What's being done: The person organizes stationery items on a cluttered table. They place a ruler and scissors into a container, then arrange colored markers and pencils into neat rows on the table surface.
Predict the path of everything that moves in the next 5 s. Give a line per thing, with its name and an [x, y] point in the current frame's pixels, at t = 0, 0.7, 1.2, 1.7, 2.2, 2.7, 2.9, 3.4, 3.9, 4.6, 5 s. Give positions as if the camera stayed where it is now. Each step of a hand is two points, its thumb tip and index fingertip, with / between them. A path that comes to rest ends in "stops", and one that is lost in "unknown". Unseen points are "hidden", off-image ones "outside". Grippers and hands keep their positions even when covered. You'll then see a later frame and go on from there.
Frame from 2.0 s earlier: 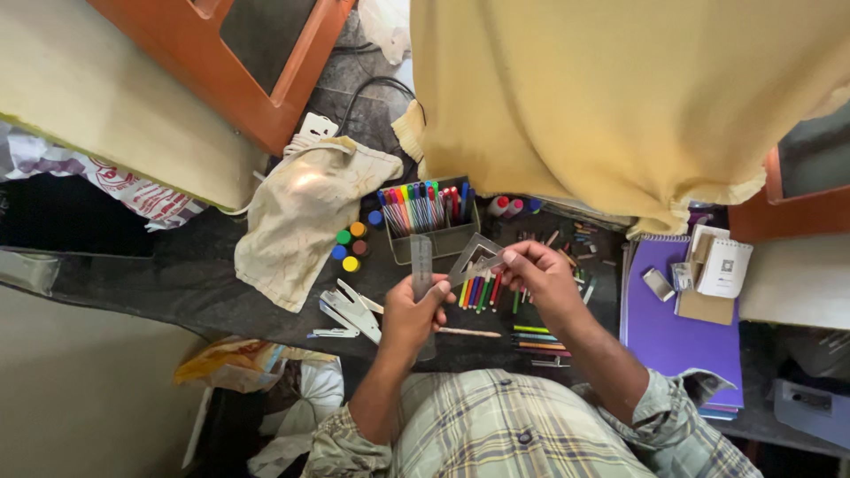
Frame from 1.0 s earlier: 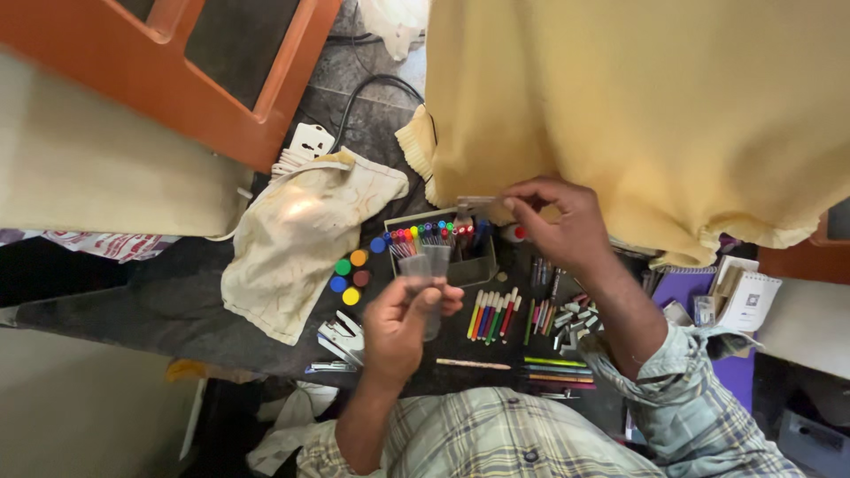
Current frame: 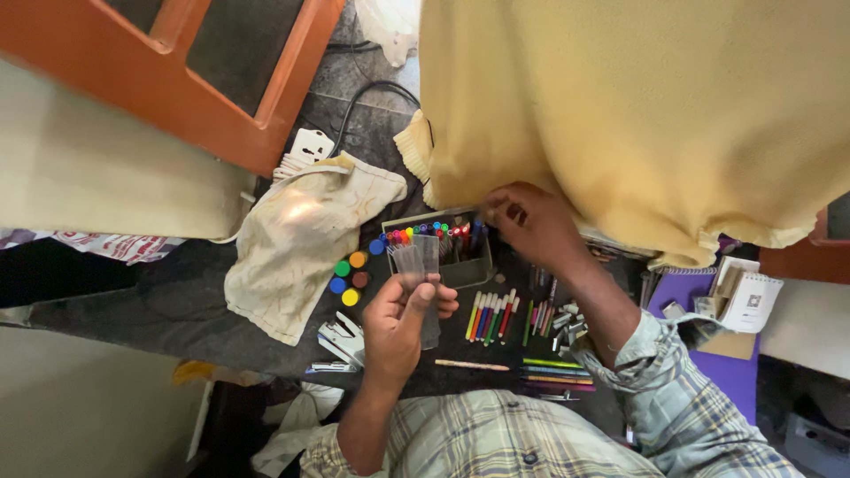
clear plastic ruler: [429, 281] [452, 274] [481, 156] [438, 197] [432, 204] stops
clear plastic ruler: [412, 279] [432, 284] [301, 246] [358, 202] [393, 206] [395, 216] [396, 216] [404, 217] stops
clear plastic ruler: [424, 295] [441, 294] [372, 365] [372, 365] [372, 365] [372, 365] [372, 365] [372, 365] [372, 365] [372, 362] [373, 351]
large white and metal stapler: [344, 340] [344, 340] [344, 340] [344, 340] [344, 340] [344, 340] [344, 340] [344, 340] [344, 340] [362, 347] [377, 344]
left hand: [427, 288]/[435, 283] [443, 295]/[454, 285] [300, 249]/[299, 234] [345, 199]/[352, 190] [391, 215]/[386, 212] [397, 227]/[392, 214] [396, 230]/[393, 214] [359, 250]/[362, 235] [371, 324]/[363, 315] [399, 373]/[385, 384] [402, 369]/[396, 384]
right hand: [493, 214]/[491, 200] [477, 253]/[468, 243] [537, 116]/[533, 107] [450, 182]/[447, 172] [444, 194]/[446, 186] [445, 196]/[446, 175] [446, 198]/[443, 170] [477, 220]/[473, 203] [479, 346]/[471, 335] [426, 374]/[418, 348] [403, 390]/[394, 360]

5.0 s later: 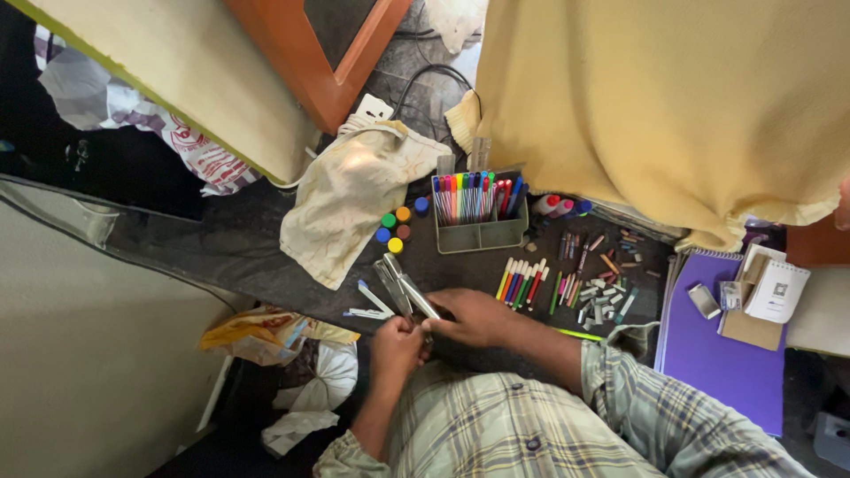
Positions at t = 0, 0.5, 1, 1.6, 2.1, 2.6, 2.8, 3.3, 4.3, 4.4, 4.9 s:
clear plastic ruler: [401, 299] [428, 287] hidden hidden hidden hidden hidden hidden hidden hidden hidden
large white and metal stapler: [405, 291] [425, 278] [490, 176] [492, 163] [544, 106] [511, 128] [503, 135] [486, 146] [471, 165] [466, 167] [457, 167]
left hand: [426, 321]/[419, 335] [445, 334]/[432, 322] [484, 229]/[469, 206] [492, 204]/[492, 177] [485, 144]/[487, 126] [438, 155]/[438, 141] [439, 158]/[438, 143] [441, 159]/[442, 146] [447, 158]/[455, 149] [447, 158]/[456, 148] [438, 157]/[452, 148]
right hand: [430, 328]/[422, 304] [417, 295]/[430, 286] [488, 188]/[492, 172] [511, 161]/[508, 129] [563, 114]/[560, 81] [526, 131]/[522, 105] [518, 140]/[516, 116] [493, 156]/[491, 134] [481, 172]/[479, 153] [478, 174]/[474, 154] [467, 173]/[467, 155]

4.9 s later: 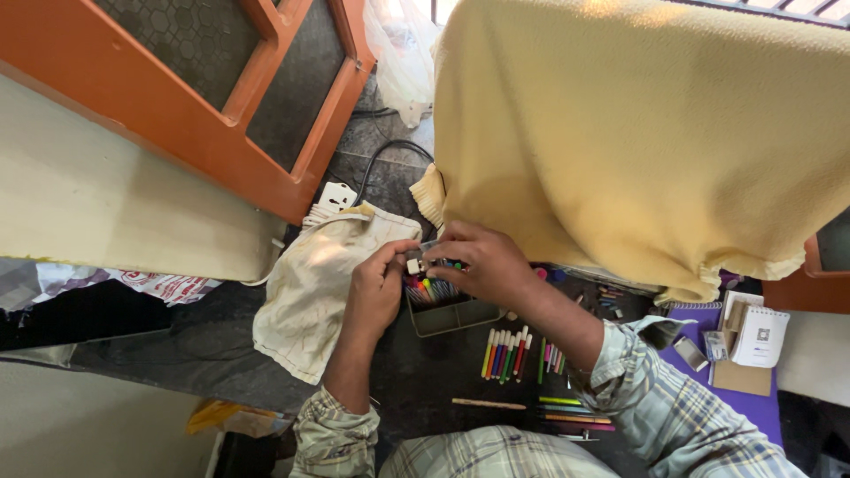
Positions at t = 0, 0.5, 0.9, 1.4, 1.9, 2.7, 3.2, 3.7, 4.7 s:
large white and metal stapler: [420, 266] [427, 258] [426, 254] [428, 252] [432, 255] [451, 257] stops
left hand: [401, 255]/[414, 244] [419, 262]/[412, 241] [419, 259]/[412, 247] [417, 256]/[415, 243] [413, 259]/[413, 247] [397, 259]/[401, 241] [400, 265]/[400, 244] [404, 260]/[407, 247] [415, 253]/[420, 239]
right hand: [430, 275]/[427, 257] [435, 267]/[420, 235] [450, 249]/[434, 233] [448, 248]/[431, 232] [456, 243]/[450, 228] [454, 241]/[454, 232] [479, 247]/[480, 232] [467, 249]/[465, 240] [486, 269]/[484, 260]

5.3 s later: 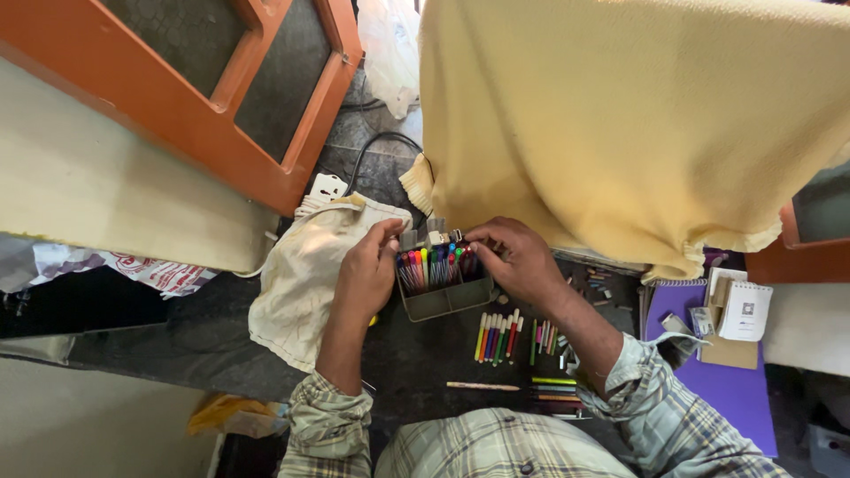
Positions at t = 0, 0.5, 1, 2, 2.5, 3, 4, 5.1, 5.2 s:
small blue-tipped metal cutter: hidden hidden hidden [425, 329] [416, 252] [385, 210] [388, 229] [396, 241] [397, 243]
small blue-tipped metal cutter: hidden hidden [348, 373] [427, 338] [425, 245] [410, 200] [414, 217] [422, 223] [424, 225]
left hand: [394, 240]/[398, 222] [362, 279]/[364, 262] [370, 392]/[370, 357] [417, 338]/[405, 324] [419, 264]/[413, 243] [399, 223]/[398, 206] [394, 231]/[389, 218] [390, 247]/[394, 234] [393, 247]/[395, 232]
right hand: [475, 248]/[471, 239] [474, 298]/[472, 289] [425, 381]/[421, 375] [450, 357]/[448, 321] [440, 237]/[441, 225] [423, 197]/[415, 177] [418, 224]/[416, 212] [435, 221]/[427, 213] [436, 221]/[428, 214]

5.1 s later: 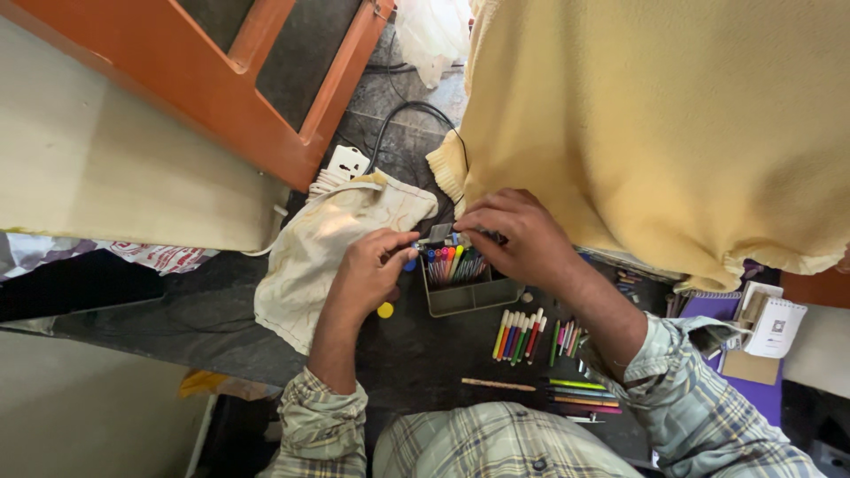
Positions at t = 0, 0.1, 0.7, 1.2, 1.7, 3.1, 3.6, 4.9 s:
small blue-tipped metal cutter: [418, 247] [420, 249] [421, 250] [412, 265] stops
left hand: [413, 255]/[417, 239] [416, 255]/[419, 237] [416, 256]/[417, 234] [402, 298]/[400, 277] [495, 393]/[497, 371] [486, 305]/[474, 288] [480, 294]/[477, 286] [476, 289]/[474, 285]
right hand: [469, 236]/[461, 228] [470, 236]/[463, 228] [481, 232]/[470, 221] [511, 314]/[504, 305] [528, 392]/[517, 381] [579, 423]/[568, 413] [550, 379]/[540, 369] [537, 377]/[527, 366]

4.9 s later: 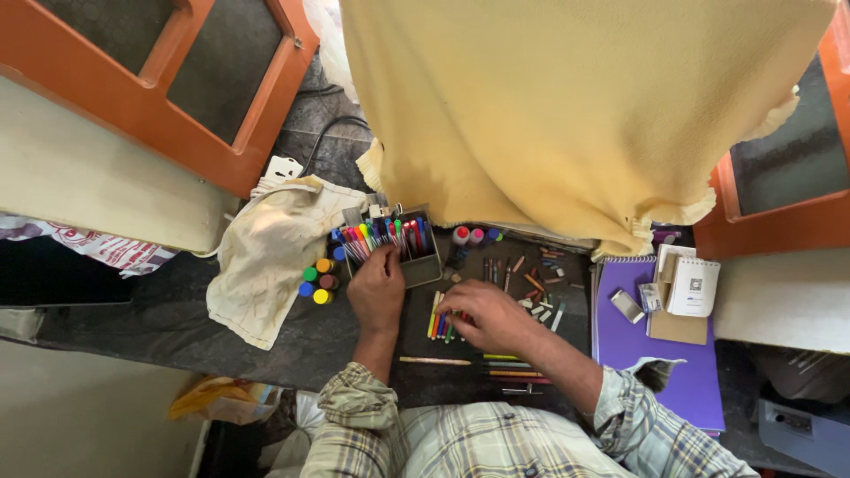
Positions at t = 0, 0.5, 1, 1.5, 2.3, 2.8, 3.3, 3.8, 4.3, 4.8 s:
lime green pencil: [503, 356] [503, 356] [503, 356] [503, 356] [503, 356] [503, 360] [490, 342] [439, 282] [433, 240] hidden
left hand: [394, 249]/[392, 246] [396, 252]/[392, 250] [458, 325]/[462, 308] [458, 356]/[458, 340] [480, 389]/[477, 380] [475, 393]/[470, 384] [482, 360]/[472, 343] [438, 296]/[433, 289] [409, 274]/[402, 259] [406, 277]/[400, 265]
right hand: [452, 322]/[441, 312] [454, 327]/[446, 318] [473, 339]/[470, 329] [514, 357]/[508, 348] [543, 383]/[542, 368] [537, 372]/[543, 368] [519, 366]/[523, 359] [448, 291]/[448, 267] [435, 235]/[440, 226] [412, 244]/[422, 233]

